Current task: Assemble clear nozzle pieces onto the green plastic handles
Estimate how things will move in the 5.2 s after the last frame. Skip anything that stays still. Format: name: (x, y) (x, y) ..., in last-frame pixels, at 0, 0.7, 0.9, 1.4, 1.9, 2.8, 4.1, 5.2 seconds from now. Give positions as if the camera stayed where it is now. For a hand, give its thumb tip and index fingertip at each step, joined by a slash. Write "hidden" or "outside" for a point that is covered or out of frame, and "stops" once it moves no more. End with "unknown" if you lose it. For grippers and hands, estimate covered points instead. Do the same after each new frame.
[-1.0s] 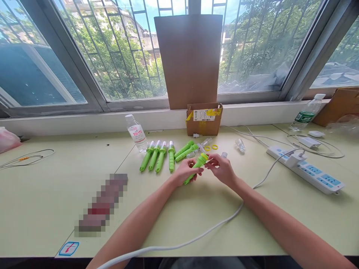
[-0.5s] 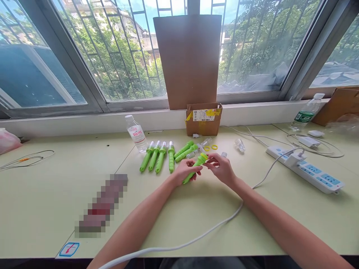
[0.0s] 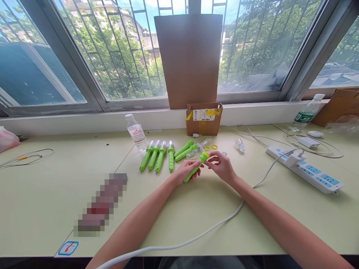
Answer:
left hand: (202, 161)/(205, 168) (205, 168)/(202, 166) (205, 166)/(199, 167) (203, 161)/(206, 167) (205, 165)/(200, 164) (204, 165)/(200, 166) (204, 166)/(202, 168) (200, 161)/(201, 170)

